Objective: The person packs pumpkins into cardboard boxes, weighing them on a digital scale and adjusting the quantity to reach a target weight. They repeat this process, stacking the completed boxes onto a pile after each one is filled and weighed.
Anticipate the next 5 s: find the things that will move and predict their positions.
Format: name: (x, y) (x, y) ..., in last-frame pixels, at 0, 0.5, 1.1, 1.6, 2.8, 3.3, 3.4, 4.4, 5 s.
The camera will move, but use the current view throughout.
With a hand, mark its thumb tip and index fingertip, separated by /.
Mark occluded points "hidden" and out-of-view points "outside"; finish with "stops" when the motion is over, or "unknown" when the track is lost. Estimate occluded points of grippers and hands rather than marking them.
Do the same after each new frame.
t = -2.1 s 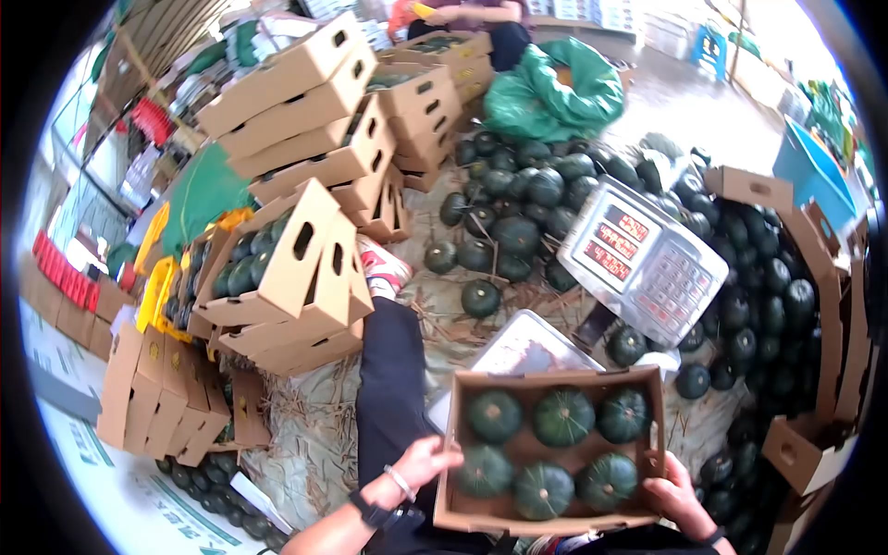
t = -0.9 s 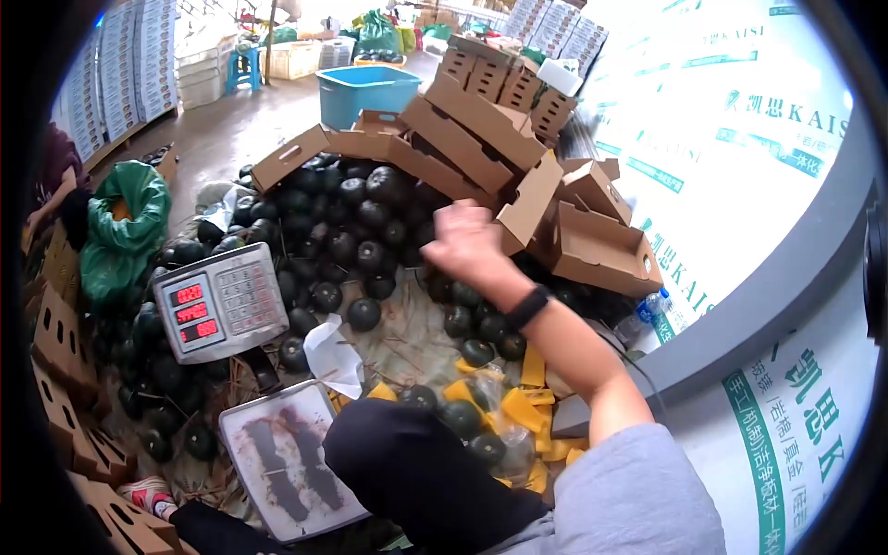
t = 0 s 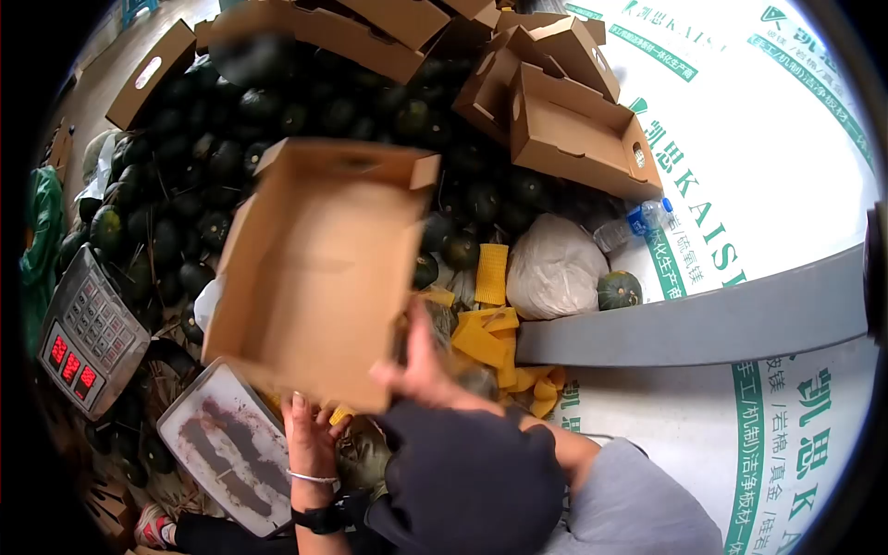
open cardboard box: (326, 271) (236, 427) (234, 419) (234, 419) (267, 425) (255, 424) stops
dark green pumpkin: hidden (477, 193) (311, 407) (237, 463) (209, 465) stops
dark green pumpkin: hidden hidden (471, 161) (423, 198) (218, 420) stops
dark green pumpkin: hidden hidden hidden hidden hidden (253, 156) (239, 171) (253, 480) (243, 475)
dark green pumpkin: (264, 242) (264, 242) (264, 242) (264, 242) (264, 242) (264, 242) (264, 242) (264, 242) (245, 364)
left hand: (293, 403)/(298, 389) (235, 510)/(216, 494) (266, 397)/(299, 362) (214, 462)/(214, 437) (256, 525)/(228, 513) (245, 456)/(217, 440) (240, 442)/(216, 424) (273, 479)/(227, 470) (248, 470)/(223, 459)
right hand: (384, 358)/(415, 284) (468, 201)/(494, 179) (450, 179)/(463, 154) (432, 191)/(417, 190) (263, 316)/(257, 299) (253, 189)/(247, 147) (237, 183)/(245, 161) (266, 225)/(264, 205) (248, 372)/(215, 331)

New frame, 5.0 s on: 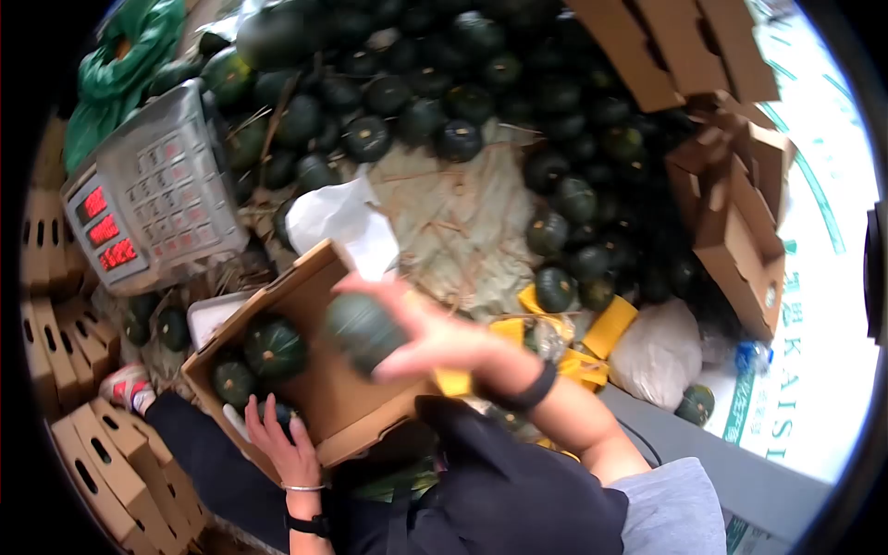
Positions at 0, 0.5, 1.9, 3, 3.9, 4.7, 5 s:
dark green pumpkin: (366, 333) (317, 389) (317, 389) (319, 395) (325, 396) hidden hidden
dark green pumpkin: hidden hidden (321, 429) (383, 366) (383, 366) hidden hidden
dark green pumpkin: hidden hidden (624, 135) (307, 302) (335, 317) hidden hidden
left hand: (293, 423)/(265, 399) (334, 438)/(305, 404) (280, 412)/(317, 393) (388, 404)/(350, 363) (242, 427)/(244, 424) unknown
right hand: (385, 364)/(349, 283) (419, 333)/(411, 312) (613, 135)/(639, 133) (343, 329)/(310, 292) (395, 340)/(397, 319) unknown

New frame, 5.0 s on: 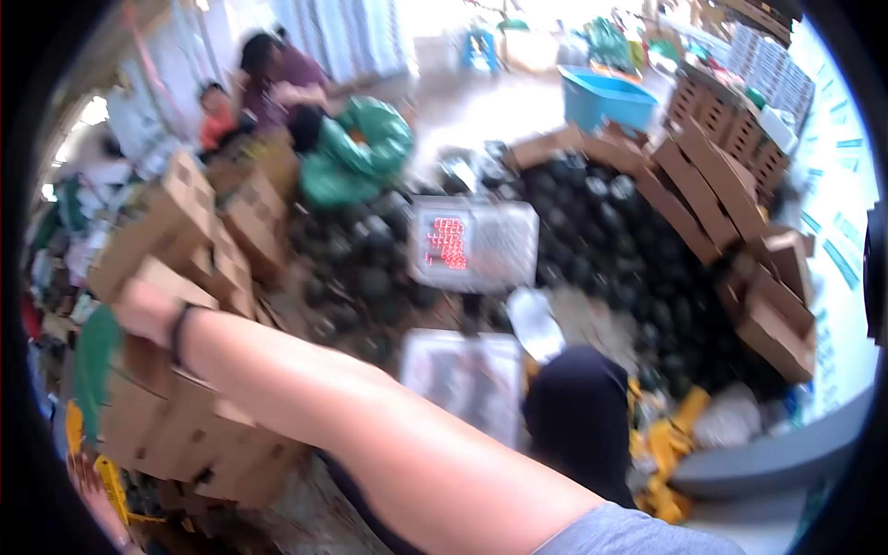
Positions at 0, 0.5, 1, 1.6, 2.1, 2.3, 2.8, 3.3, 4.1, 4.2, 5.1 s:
open cardboard box: (774, 326) (774, 326) (774, 326) (772, 322) (623, 353) (519, 374) (481, 380) (481, 380) (496, 387) (500, 383) (535, 365)
green pumpkin with orange patch: hidden (622, 407) (614, 409) (525, 401) (491, 410) (417, 414) (435, 373) (428, 379) (422, 387) stops
right hand: (140, 319)/(145, 301) (654, 334)/(658, 327) (610, 416)/(626, 394) (767, 343)/(777, 329) (635, 397)/(629, 393) (528, 435)/(531, 433) (588, 392)/(591, 371) (617, 390)/(627, 372) (675, 320)/(688, 307) (676, 314)/(687, 295) (656, 349)/(671, 330)

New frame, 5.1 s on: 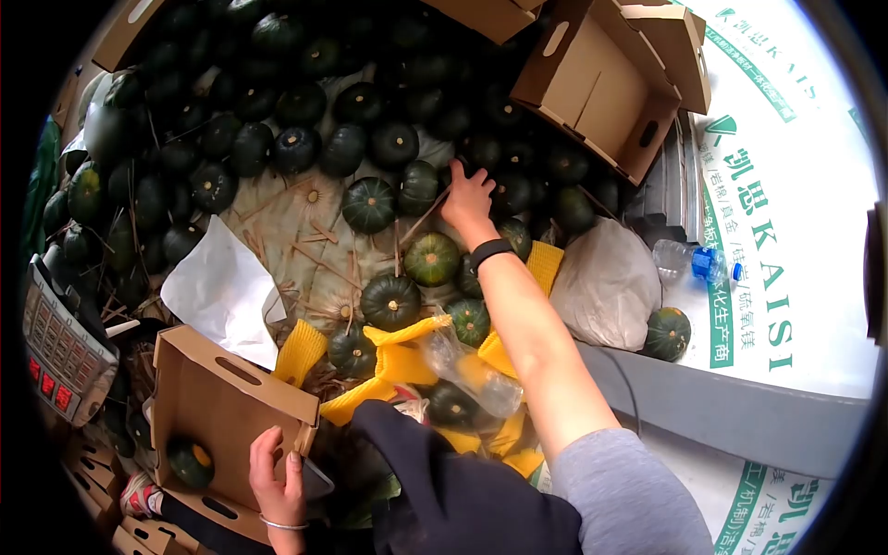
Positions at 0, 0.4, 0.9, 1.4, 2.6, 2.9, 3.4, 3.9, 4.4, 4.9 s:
open cardboard box: (229, 430) (232, 427) (233, 421) (233, 421) (211, 448) (226, 444) stops
dark green pumpkin: hidden hidden (467, 211) (263, 476) (191, 433) stops
dark green pumpkin: hidden hidden (585, 209) (574, 199) (191, 387) (198, 380) stops
dark green pumpkin: (142, 433) (142, 433) (142, 433) (142, 433) (142, 433) (138, 433) (127, 491) (223, 509) stops
dark green pumpkin: hidden hidden hidden hidden hidden (87, 385) (87, 385) (87, 385) (87, 371) (200, 491)
dark green pumpkin: (461, 178) (453, 256) (429, 242) (429, 242) hidden hidden hidden hidden hidden hidden
left hand: (289, 458)/(277, 434) (297, 447)/(287, 423) (308, 421)/(295, 384) (215, 477)/(237, 440) (163, 466)/(155, 461) (152, 448)/(125, 422) (119, 500)/(119, 476) (227, 515)/(208, 498) (92, 380)/(75, 376) (166, 507)/(150, 469)
right hand: (439, 206)/(458, 165) (476, 220)/(491, 192) (470, 213)/(480, 186) (558, 213)/(583, 201) (177, 377)/(166, 364) (241, 357)/(238, 347) (243, 381)/(235, 372) (255, 399)/(247, 389) (234, 385)/(226, 378) (192, 519)/(172, 464)

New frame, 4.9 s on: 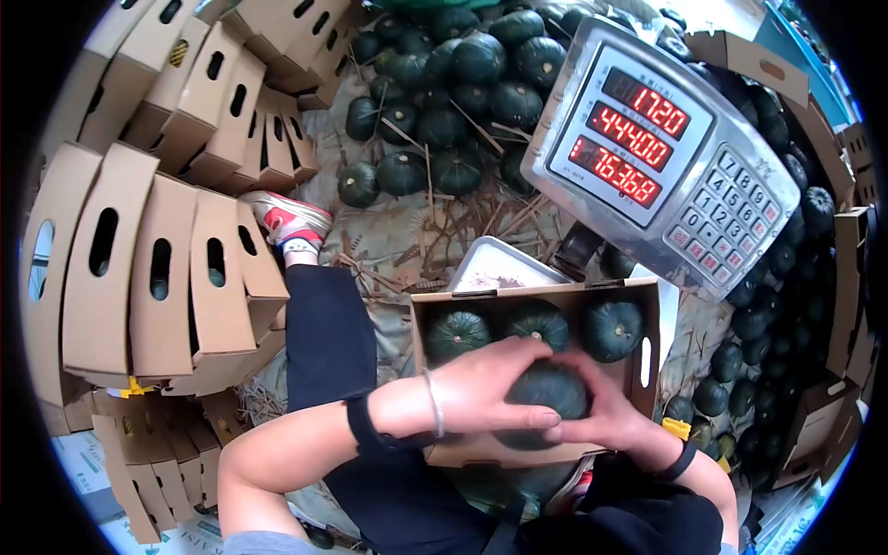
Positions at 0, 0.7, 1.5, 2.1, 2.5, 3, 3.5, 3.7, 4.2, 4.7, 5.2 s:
open cardboard box: (537, 372) (537, 372) (537, 372) (540, 366) (536, 451) (293, 496) (299, 403) (290, 427) stops
white paper sheet: (667, 302) (667, 302) (667, 302) (667, 302) (667, 302) (667, 302) (667, 302) (667, 302) (667, 302) (648, 292) (753, 296)
green pumpkin with orange patch: (458, 337) (458, 337) (458, 337) (458, 337) (437, 450) (241, 485) hidden hidden hidden hidden hidden
dark green pumpkin: (536, 327) (536, 327) (536, 327) (536, 327) (517, 435) (249, 487) hidden hidden hidden hidden hidden
dark green pumpkin: (612, 329) (612, 329) (612, 329) (612, 329) (617, 405) (268, 478) hidden hidden hidden hidden hidden
dark green pumpkin: (462, 398) (462, 398) (490, 422) (460, 399) (452, 503) (275, 527) hidden hidden hidden hidden hidden
dark green pumpkin: (542, 402) (531, 396) (533, 403) (527, 397) (539, 483) (296, 522) hidden hidden hidden hidden hidden
dark green pumpkin: (402, 172) (404, 175) (603, 404) (603, 404) (624, 474) (324, 534) hidden hidden hidden hidden hidden
left hand: (536, 391)/(532, 329) (406, 173)/(398, 163) (558, 420)/(552, 397) (421, 379)/(421, 379) (416, 480)/(423, 477) (251, 508)/(255, 506) (253, 420)/(253, 420) (250, 438)/(243, 417) (461, 357)/(416, 330) (510, 406)/(480, 406) (503, 383)/(479, 380)
right hand: (553, 433)/(559, 359) (576, 403)/(572, 380) (703, 457)/(710, 442) (655, 402)/(662, 374) (667, 480)/(668, 454) outside outside/(310, 528) unknown

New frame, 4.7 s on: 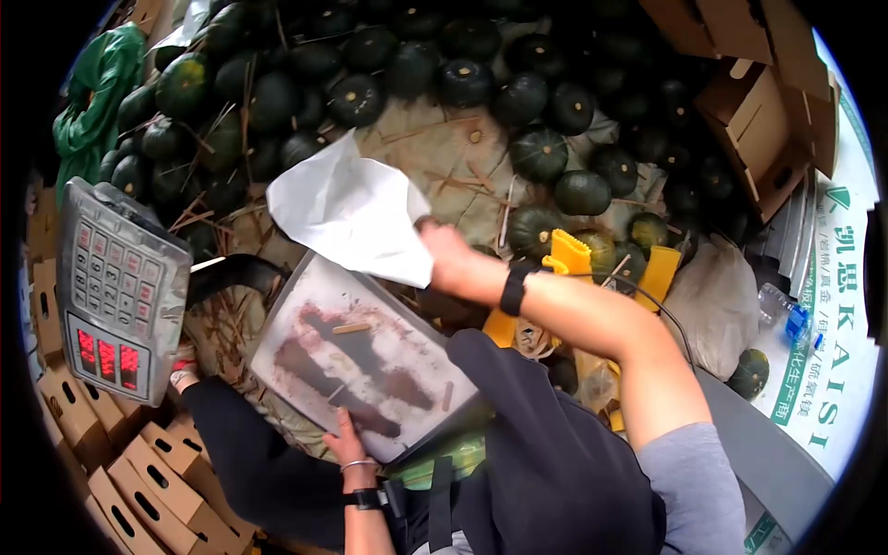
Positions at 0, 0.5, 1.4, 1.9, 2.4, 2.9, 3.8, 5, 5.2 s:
open cardboard box: hidden hidden hidden (288, 499) (343, 354) (359, 338) (348, 349) (382, 327) (382, 327)
open cardboard box: hidden hidden hidden hidden (586, 109) (566, 87) hidden hidden hidden
open cardboard box: hidden hidden hidden hidden (677, 3) (677, 3) (641, 4) outside outside
white paper sheet: (351, 211) (448, 144) stops
left hand: (338, 410)/(336, 419) (316, 400)/(314, 404) (330, 458)/(318, 443) (316, 518)/(306, 509) (286, 433)/(272, 413) (286, 424)/(261, 408) (288, 431)/(263, 411) (333, 366)/(309, 334) (397, 357)/(370, 304)
right hand: (413, 252)/(412, 239) (665, 212)/(678, 174) unknown

